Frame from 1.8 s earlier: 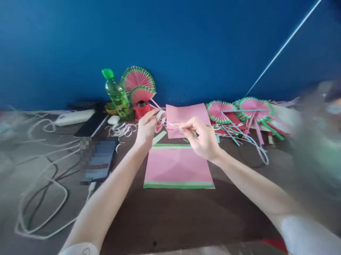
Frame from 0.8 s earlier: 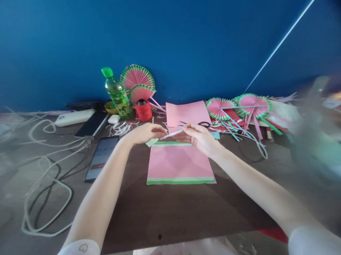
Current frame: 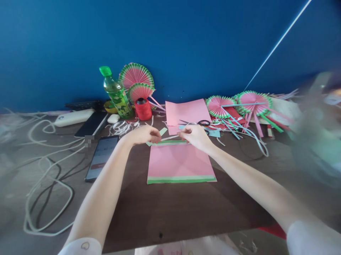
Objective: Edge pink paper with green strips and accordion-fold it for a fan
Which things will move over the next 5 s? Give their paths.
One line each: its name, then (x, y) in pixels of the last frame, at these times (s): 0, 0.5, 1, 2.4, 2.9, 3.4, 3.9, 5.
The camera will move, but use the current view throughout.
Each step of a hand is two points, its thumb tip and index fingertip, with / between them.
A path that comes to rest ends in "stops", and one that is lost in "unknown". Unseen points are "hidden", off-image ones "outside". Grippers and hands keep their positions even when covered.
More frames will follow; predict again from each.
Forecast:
white double-sided tape strip: (170, 137) (174, 133) (174, 143) stops
right hand: (178, 133)/(183, 138) (184, 135)/(188, 139) (183, 143)/(187, 141) (180, 141)/(187, 141) (181, 141)/(187, 141) (179, 139)/(186, 140) (180, 142)/(187, 141) (180, 142)/(187, 142)

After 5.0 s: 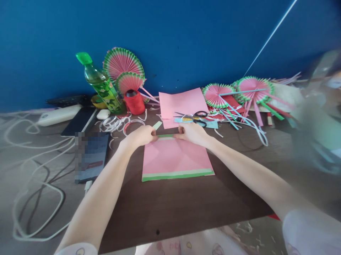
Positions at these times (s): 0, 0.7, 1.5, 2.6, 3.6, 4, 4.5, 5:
light green paper strip: (170, 138) (170, 138) (163, 140) (166, 131) (168, 129) (169, 127) (169, 125) (171, 123)
white double-sided tape strip: (166, 138) (160, 139) (159, 140) hidden hidden hidden hidden hidden
left hand: (158, 139)/(153, 141) (155, 139)/(150, 141) (147, 141)/(143, 144) (164, 134)/(163, 136) (166, 131)/(164, 133) (167, 127)/(164, 129) (167, 129)/(167, 128) (170, 127)/(168, 128)
right hand: (175, 137)/(182, 136) (171, 140)/(161, 142) (170, 140)/(163, 143) (168, 134)/(166, 134) (169, 131)/(170, 135) (171, 131)/(171, 134) (172, 129)/(172, 133) (176, 122)/(173, 124)

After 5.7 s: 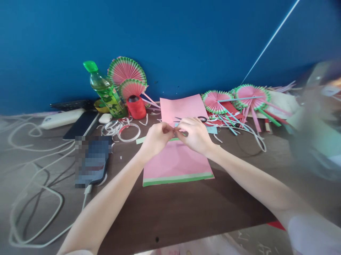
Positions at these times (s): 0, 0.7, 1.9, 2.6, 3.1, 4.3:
light green paper strip: (174, 130) (175, 129) (162, 130) (160, 128) (166, 136) (172, 126)
left hand: (171, 134)/(173, 135) (173, 132)/(175, 133) (141, 123)/(139, 123) (142, 122)/(142, 121) (140, 120)/(143, 120) (174, 129)/(177, 129)
right hand: (176, 130)/(176, 134) (178, 129)/(177, 133) (218, 98)/(218, 106) (173, 135)/(170, 132) (176, 138)/(171, 138) (176, 128)/(172, 130)

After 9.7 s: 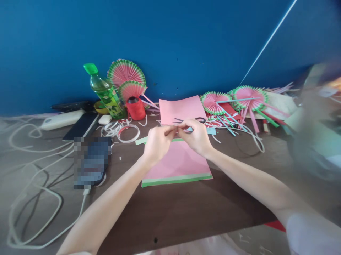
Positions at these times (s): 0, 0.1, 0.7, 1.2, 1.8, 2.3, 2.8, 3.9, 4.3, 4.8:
light green paper strip: (175, 128) (175, 128) (176, 128) (174, 127) (172, 128) (173, 129) (170, 132) (157, 132) (165, 135) (171, 137)
white tape backing strip: hidden hidden hidden hidden hidden hidden hidden (193, 111) (221, 103) hidden
left hand: (177, 131)/(183, 129) (177, 131)/(183, 129) (178, 130)/(182, 127) (178, 129)/(180, 127) (175, 130)/(177, 129) (177, 130)/(179, 129) (178, 130)/(179, 132) (163, 131)/(164, 132) (164, 140)/(168, 138) (161, 149)/(177, 150)
right hand: (180, 129)/(176, 132) (180, 129)/(177, 132) (181, 129)/(176, 131) (179, 128)/(175, 130) (178, 129)/(175, 131) (178, 129)/(177, 132) (178, 130)/(177, 134) (211, 104)/(209, 106) (227, 102)/(225, 103) (178, 130)/(173, 130)

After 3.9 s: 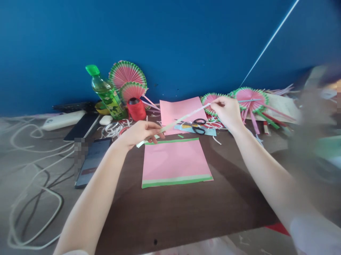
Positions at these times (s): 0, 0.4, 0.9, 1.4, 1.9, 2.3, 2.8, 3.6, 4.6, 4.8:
pink paper sheet with green edges: (176, 162) (176, 162) (176, 162) (176, 162) (177, 165) (180, 169) stops
light green paper strip: (158, 133) (166, 136) (171, 138) (175, 136) (173, 144) (172, 147) stops
white tape backing strip: (194, 113) (221, 104) hidden hidden hidden hidden hidden hidden hidden hidden
left hand: (164, 132)/(165, 133) (164, 141)/(168, 139) (162, 149)/(177, 151) (162, 142)/(171, 138) (159, 148)/(159, 150) (158, 153)/(158, 151) (153, 148)/(152, 151) (151, 153)/(149, 153) stops
right hand: (212, 105)/(209, 107) (228, 103)/(225, 105) (179, 131)/(174, 131) (183, 131)/(180, 127) (188, 141)/(183, 138) (187, 142)/(184, 141) (188, 140)/(184, 138) (188, 143)/(186, 142) stops

